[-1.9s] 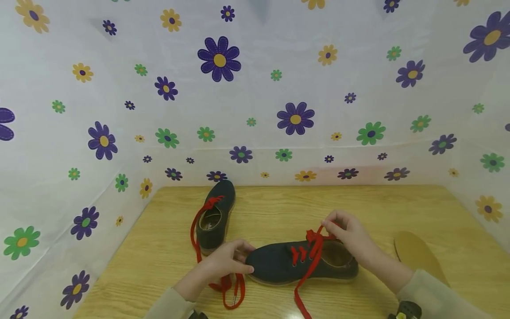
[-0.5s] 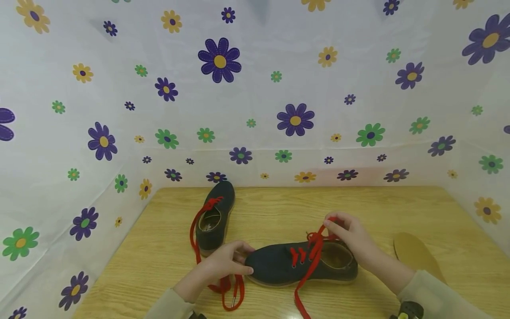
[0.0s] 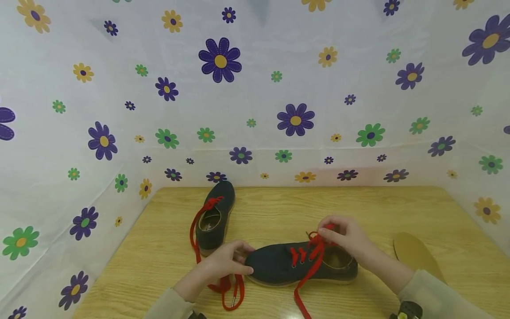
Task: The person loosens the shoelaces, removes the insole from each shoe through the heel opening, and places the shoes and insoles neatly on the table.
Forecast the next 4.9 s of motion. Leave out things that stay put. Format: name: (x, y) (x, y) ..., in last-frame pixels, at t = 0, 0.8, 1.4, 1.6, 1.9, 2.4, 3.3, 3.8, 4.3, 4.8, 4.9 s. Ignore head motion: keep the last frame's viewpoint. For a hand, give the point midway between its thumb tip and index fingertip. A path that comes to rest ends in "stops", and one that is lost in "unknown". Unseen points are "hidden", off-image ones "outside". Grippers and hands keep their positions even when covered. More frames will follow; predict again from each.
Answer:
right hand: (306, 227) (308, 224) (304, 227) (299, 236) (300, 239) (306, 228) (302, 235) (305, 228) (312, 214) (304, 227) (303, 228)

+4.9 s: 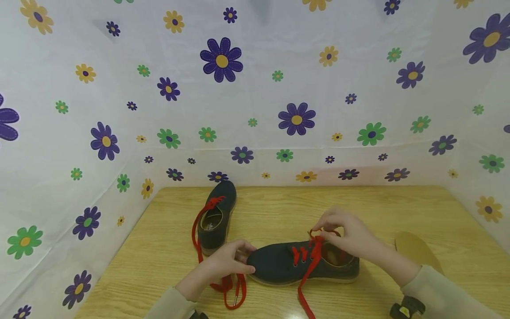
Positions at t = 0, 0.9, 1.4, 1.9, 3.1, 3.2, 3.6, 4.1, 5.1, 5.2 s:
right hand: (304, 227) (310, 214) (312, 219) (307, 232) (324, 209) (322, 212) (309, 221) (305, 231) (320, 210) (320, 211)

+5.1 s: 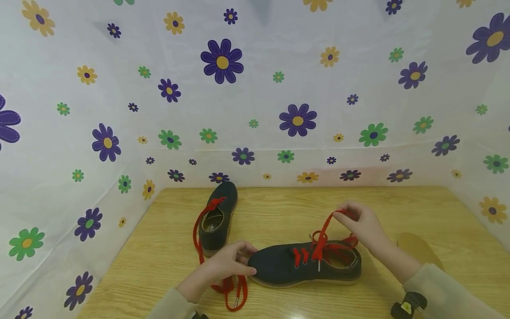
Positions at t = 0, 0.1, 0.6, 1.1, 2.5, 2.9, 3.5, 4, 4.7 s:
red shoelace: (322, 241) (322, 241) (321, 242) (320, 245) (345, 241) (353, 237) (350, 241) (347, 244) (348, 235)
right hand: (321, 212) (321, 212) (317, 218) (310, 224) (328, 201) (353, 182) (327, 219) (324, 246) (329, 217)

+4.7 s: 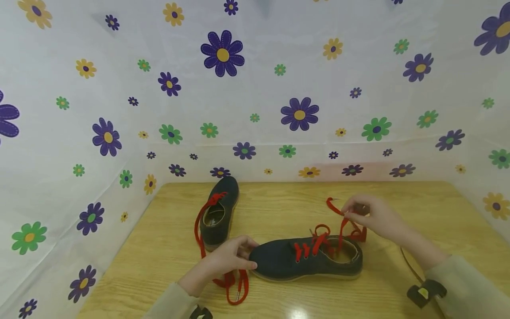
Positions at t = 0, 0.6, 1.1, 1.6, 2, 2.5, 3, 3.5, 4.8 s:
red shoelace: (349, 230) (351, 226) (323, 235) stops
right hand: (331, 212) (348, 198) (335, 202) (324, 214) (322, 225) (323, 239) (322, 244) (321, 246) (318, 253)

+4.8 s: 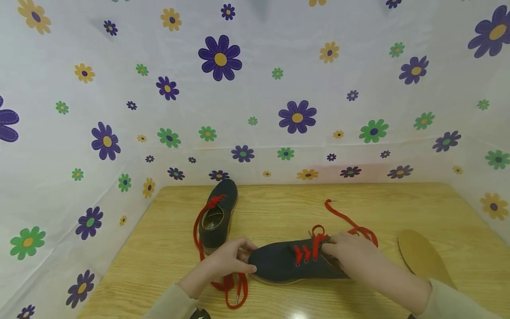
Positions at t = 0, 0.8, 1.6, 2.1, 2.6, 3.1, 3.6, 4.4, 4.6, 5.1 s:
right hand: (317, 255) (314, 242) (324, 237) (328, 241) (332, 246) (334, 250) (335, 247) (332, 248) stops

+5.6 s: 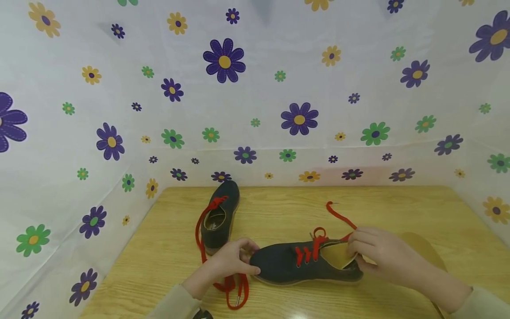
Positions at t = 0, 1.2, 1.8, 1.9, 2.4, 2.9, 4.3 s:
tan insole: (335, 255) (340, 253) (344, 252) (345, 252) (348, 251) (356, 249) (372, 243)
right hand: (338, 250) (356, 246) (363, 244) (364, 244) (370, 244) (384, 241) (404, 232)

